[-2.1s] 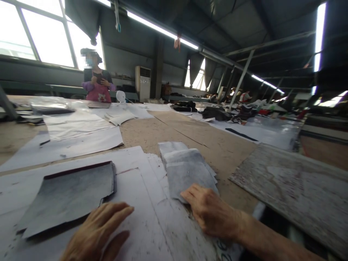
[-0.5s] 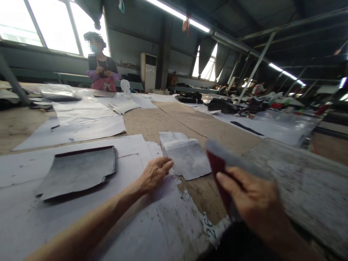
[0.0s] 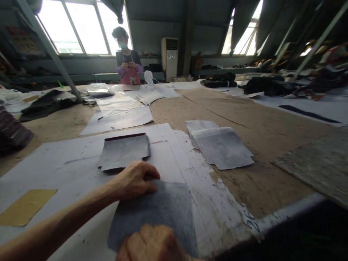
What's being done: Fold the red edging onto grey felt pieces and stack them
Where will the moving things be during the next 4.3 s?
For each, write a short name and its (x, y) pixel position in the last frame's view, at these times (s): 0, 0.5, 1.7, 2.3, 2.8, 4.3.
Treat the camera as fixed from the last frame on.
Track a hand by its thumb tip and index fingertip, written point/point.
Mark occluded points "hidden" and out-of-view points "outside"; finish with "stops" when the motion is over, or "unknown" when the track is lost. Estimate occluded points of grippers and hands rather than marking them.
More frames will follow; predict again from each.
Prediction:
grey felt piece with red backing: (155, 216) (152, 225) (155, 215) (159, 211) (153, 216) (136, 218)
left hand: (155, 187)/(160, 182) (148, 186)/(155, 187) (139, 191)/(157, 191) (140, 190)/(156, 191) (140, 189)/(156, 192) (126, 190)/(139, 190)
right hand: (126, 246)/(130, 258) (177, 188)/(169, 184) (185, 191)/(177, 193) (191, 191)/(179, 190) (191, 175)/(182, 175) (148, 197)/(141, 198)

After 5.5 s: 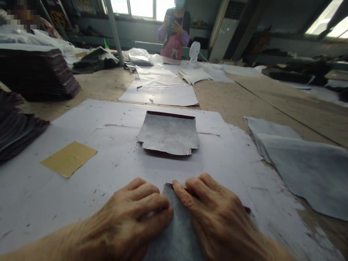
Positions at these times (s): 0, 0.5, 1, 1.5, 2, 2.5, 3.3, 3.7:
grey felt piece with red backing: (182, 232) (179, 230) (188, 241) outside (182, 250) (185, 224) (173, 135) (175, 135)
left hand: (153, 227)/(177, 222) (155, 227)/(174, 220) (152, 230)/(178, 224) (154, 203)/(171, 187) (157, 196)/(168, 199) (143, 181)/(149, 182) (154, 110)/(152, 112) (154, 108)/(152, 108)
right hand: (194, 208)/(174, 187) (194, 204)/(163, 189) (193, 197)/(189, 194) (211, 243)/(189, 230) (197, 199)/(194, 207) (221, 196)/(224, 207) (194, 115)/(198, 119) (193, 118)/(196, 123)

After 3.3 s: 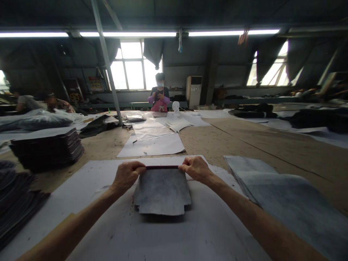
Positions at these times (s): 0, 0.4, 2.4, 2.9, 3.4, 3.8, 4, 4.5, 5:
grey felt piece with red backing: (291, 207) hidden hidden hidden outside outside outside outside outside
left hand: (145, 167)/(143, 168) (145, 164)/(144, 163) (264, 216)/(260, 217) unknown

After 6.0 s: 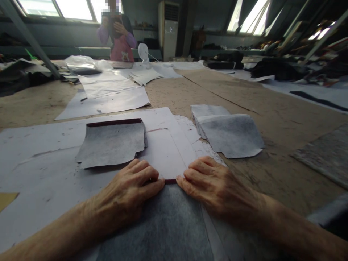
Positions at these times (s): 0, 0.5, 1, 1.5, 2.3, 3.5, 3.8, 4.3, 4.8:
grey felt piece with red backing: (160, 223) (160, 217) (164, 212) (164, 213) (148, 241) (120, 236) (119, 233) (118, 224) (121, 219)
left hand: (149, 184)/(167, 186) (146, 184)/(167, 186) (148, 183)/(167, 184) (148, 183)/(168, 186) (149, 186)/(166, 189) (126, 186)/(140, 189) (111, 187)/(130, 186) (94, 206)/(120, 196) (94, 227)/(117, 211)
right hand: (188, 188)/(179, 183) (194, 184)/(184, 184) (201, 182)/(190, 186) (203, 180)/(190, 172) (188, 195)/(172, 190) (152, 191)/(143, 188) (152, 190)/(137, 184) (158, 193)/(130, 181) (159, 192)/(123, 181)

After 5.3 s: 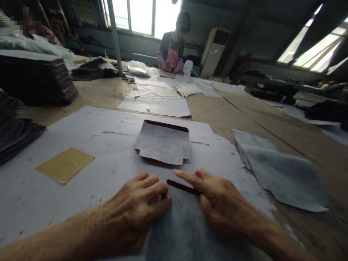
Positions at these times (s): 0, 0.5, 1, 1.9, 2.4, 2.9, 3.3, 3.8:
grey felt piece with red backing: (185, 225) (186, 229) (177, 212) (167, 143) (164, 142) (168, 143) stops
grey felt piece with red backing: (287, 179) (287, 179) (287, 179) (287, 179) (287, 179) (287, 179) (280, 176) (290, 186)
left hand: (150, 217)/(174, 208) (162, 196)/(179, 184) (156, 185)/(159, 191) (156, 117)/(155, 123) (150, 118)/(151, 112) (191, 171)/(197, 160) (237, 190)/(242, 179) (260, 167)/(253, 163)
right hand: (209, 197)/(177, 174) (203, 200)/(200, 203) (205, 200)/(206, 215) (186, 125)/(187, 127) (194, 133)/(197, 129) (271, 195)/(270, 193) (297, 176)/(299, 171) (315, 185)/(315, 193)

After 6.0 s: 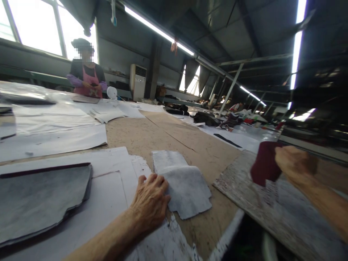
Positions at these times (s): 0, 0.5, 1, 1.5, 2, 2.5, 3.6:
left hand: (167, 195)/(170, 190) (132, 185)/(136, 200) outside/(62, 260) outside/(70, 260) outside outside outside

